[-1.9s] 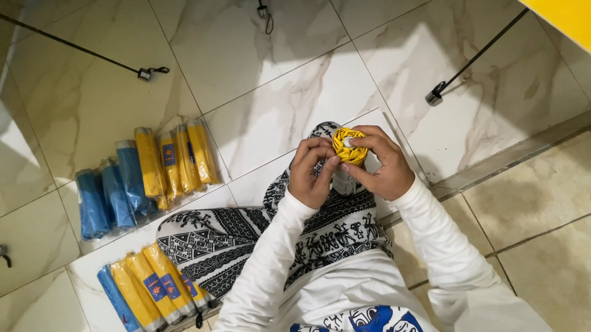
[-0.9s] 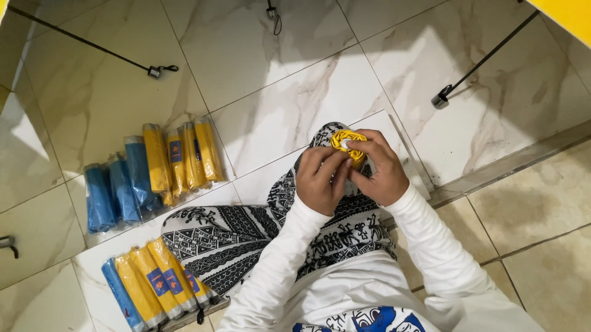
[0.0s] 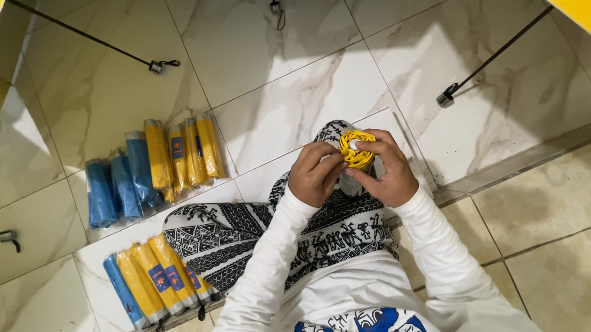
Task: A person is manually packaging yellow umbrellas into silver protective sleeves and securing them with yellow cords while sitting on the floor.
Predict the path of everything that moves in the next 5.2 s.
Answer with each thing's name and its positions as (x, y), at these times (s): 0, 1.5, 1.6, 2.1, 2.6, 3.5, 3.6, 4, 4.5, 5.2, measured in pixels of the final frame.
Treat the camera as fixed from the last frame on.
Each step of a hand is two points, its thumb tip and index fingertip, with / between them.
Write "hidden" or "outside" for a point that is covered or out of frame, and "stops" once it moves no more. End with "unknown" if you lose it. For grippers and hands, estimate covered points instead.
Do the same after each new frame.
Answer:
folded yellow umbrella in silver sleeve: (356, 152) (352, 154) (350, 156) (351, 156) (348, 157) (346, 155) (347, 155) (345, 155) (344, 157) (351, 154)
left hand: (345, 160)/(344, 157) (346, 171)/(348, 170) (344, 174)/(346, 174) (343, 172)/(345, 173) (341, 169)/(340, 168) (340, 167)/(338, 163) (342, 170)/(340, 167) (338, 174)/(341, 171) (340, 169)/(339, 165) (307, 152)/(309, 151)
right hand: (349, 170)/(358, 144) (349, 174)/(354, 150) (347, 174)/(353, 150) (348, 177)/(353, 152) (347, 175)/(351, 152) (345, 174)/(348, 151) (345, 174)/(349, 152) (345, 175)/(348, 152) (343, 175)/(346, 153) (350, 170)/(356, 148)

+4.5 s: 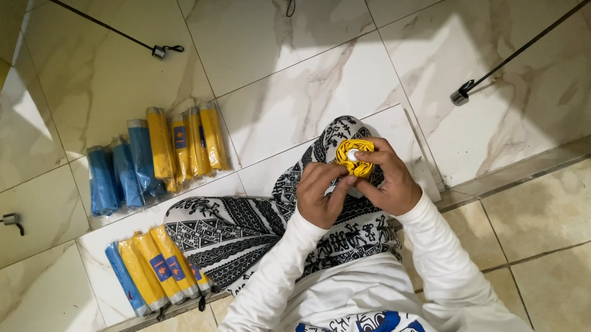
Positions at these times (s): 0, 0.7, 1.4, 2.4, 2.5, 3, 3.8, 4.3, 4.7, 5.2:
folded yellow umbrella in silver sleeve: (355, 160) (362, 158) (355, 155) (357, 156) (357, 156) (359, 155) (365, 156) (369, 155) (374, 152) (381, 149)
left hand: (350, 174)/(349, 170) (316, 154)/(318, 154) (333, 155)/(333, 153) (340, 164)/(341, 160) (339, 164)/(340, 160) (338, 159)/(340, 154) (324, 152)/(328, 149) (352, 163)/(348, 163) (364, 163)/(365, 162) (371, 165)/(376, 171)
right hand: (352, 179)/(357, 156) (360, 174)/(368, 152) (353, 171)/(360, 150) (355, 173)/(360, 149) (356, 172)/(362, 150) (356, 172)/(362, 150) (364, 174)/(370, 152) (368, 174)/(375, 149) (372, 172)/(380, 146) (378, 163)/(380, 143)

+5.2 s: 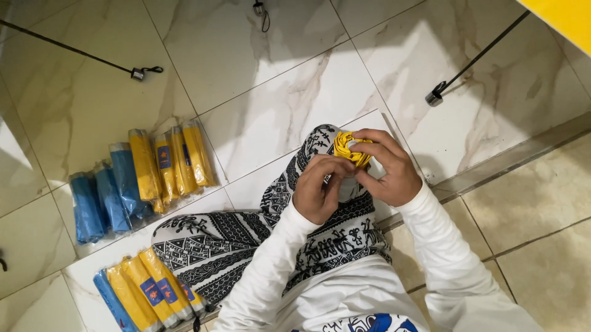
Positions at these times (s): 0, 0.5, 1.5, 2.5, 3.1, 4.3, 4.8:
folded yellow umbrella in silver sleeve: (352, 153) (347, 155) (345, 156) (352, 157) (354, 157) (350, 157) (344, 163)
left hand: (344, 169)/(347, 175) (343, 175)/(348, 170) (335, 158)/(337, 159) (340, 152)/(341, 154) (342, 161)/(343, 160) (343, 171)/(342, 163) (328, 168)/(333, 174)
right hand: (351, 167)/(350, 148) (344, 170)/(347, 151) (346, 168)/(348, 151) (359, 174)/(357, 172) (359, 172)/(359, 169) (346, 171)/(348, 151) (340, 176)/(342, 162)

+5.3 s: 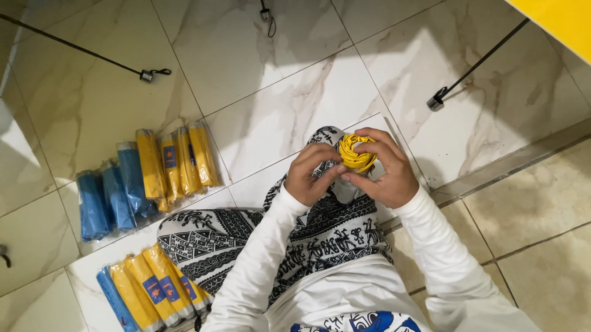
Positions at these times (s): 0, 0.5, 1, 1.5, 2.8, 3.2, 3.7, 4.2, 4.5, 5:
left hand: (343, 164)/(341, 157) (351, 169)/(348, 164) (338, 166)/(340, 165) (358, 171)/(356, 170) (330, 150)/(336, 155) (352, 165)/(337, 165) (330, 148)/(334, 148) (353, 180)/(350, 175) (349, 182)/(352, 185) (351, 185)/(351, 183)
right hand: (346, 173)/(355, 149) (347, 175)/(357, 156) (342, 173)/(351, 156) (347, 171)/(347, 155) (341, 177)/(347, 154) (344, 174)/(349, 152) (348, 187)/(351, 155) (345, 180)/(349, 152) (343, 175)/(345, 149) (353, 182)/(346, 150)

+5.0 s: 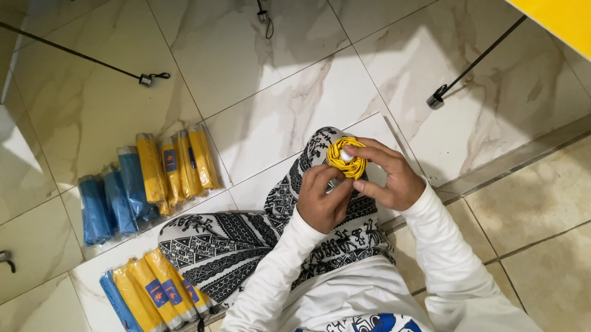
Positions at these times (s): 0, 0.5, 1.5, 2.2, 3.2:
folded yellow umbrella in silver sleeve: (347, 160) (345, 157) (333, 155) (331, 155) (340, 148)
left hand: (351, 185)/(351, 184) (347, 173)/(346, 168) (338, 169)/(332, 168) (332, 170)/(330, 169) (340, 167)/(333, 164)
right hand: (353, 182)/(346, 151) (352, 175)/(343, 148) (351, 166)/(334, 145) (340, 165)/(332, 146) (348, 161)/(340, 138)

